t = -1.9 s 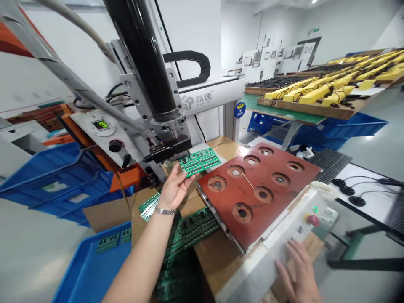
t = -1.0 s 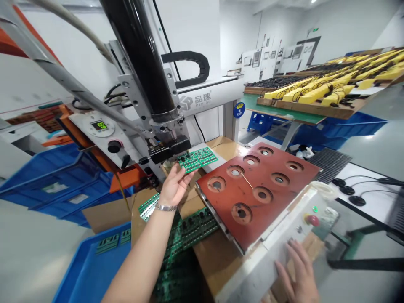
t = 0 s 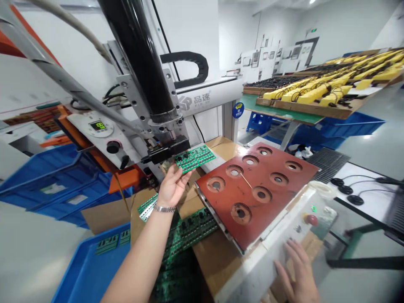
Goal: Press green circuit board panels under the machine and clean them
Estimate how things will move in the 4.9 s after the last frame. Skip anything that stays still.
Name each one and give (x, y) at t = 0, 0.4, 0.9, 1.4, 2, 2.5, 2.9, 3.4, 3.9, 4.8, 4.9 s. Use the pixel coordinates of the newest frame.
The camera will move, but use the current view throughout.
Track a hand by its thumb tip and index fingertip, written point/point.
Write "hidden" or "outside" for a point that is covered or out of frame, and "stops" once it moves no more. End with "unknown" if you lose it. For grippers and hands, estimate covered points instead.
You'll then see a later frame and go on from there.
green circuit board panel: (195, 158) (195, 157) (189, 165) (187, 164) (187, 167) (187, 165) (185, 164) (185, 163) (185, 164) (181, 170) (181, 169)
left hand: (183, 169)/(182, 162) (183, 167)/(183, 162) (177, 175)/(174, 169) (174, 176)/(171, 169) (174, 179)/(171, 169) (174, 177)/(170, 170) (172, 177)/(167, 173) (172, 175)/(169, 170) (172, 176)/(166, 173) (168, 184)/(163, 173) (168, 183)/(163, 172)

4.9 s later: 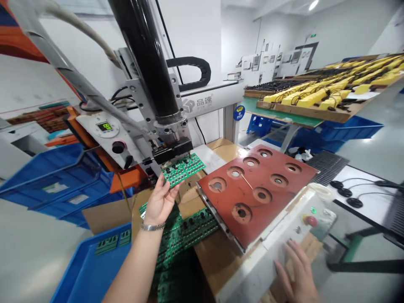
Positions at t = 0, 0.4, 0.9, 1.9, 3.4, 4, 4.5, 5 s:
green circuit board panel: (184, 169) (185, 168) (182, 171) (180, 168) (178, 170) (224, 193) stops
green circuit board panel: (175, 279) (175, 279) (175, 279) (175, 279) (175, 279) (175, 279) (175, 279) (165, 289)
left hand: (171, 183)/(166, 172) (172, 182)/(167, 170) (170, 185)/(165, 171) (168, 181)/(164, 171) (165, 184)/(162, 175) (206, 207)/(202, 191) (180, 216)/(179, 207) unknown

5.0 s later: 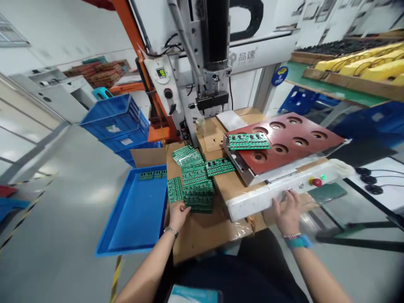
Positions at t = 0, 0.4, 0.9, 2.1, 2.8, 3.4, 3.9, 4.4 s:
green circuit board panel: (191, 198) (184, 199) (216, 126) (235, 117) stops

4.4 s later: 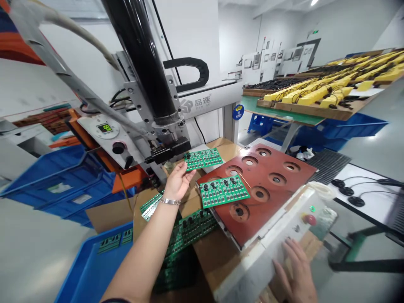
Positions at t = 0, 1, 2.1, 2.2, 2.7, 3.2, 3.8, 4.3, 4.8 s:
green circuit board panel: (203, 159) (199, 162) (198, 162) (198, 162) (196, 159) (197, 159) (195, 161) (190, 163) (187, 165)
left hand: (183, 162)/(185, 159) (178, 167)/(180, 163) (179, 167)/(180, 166) (179, 167)/(180, 166) (176, 165)/(177, 162) (177, 164)/(178, 161) (174, 167)/(176, 163) (168, 169)/(171, 166) (167, 172)/(168, 169)

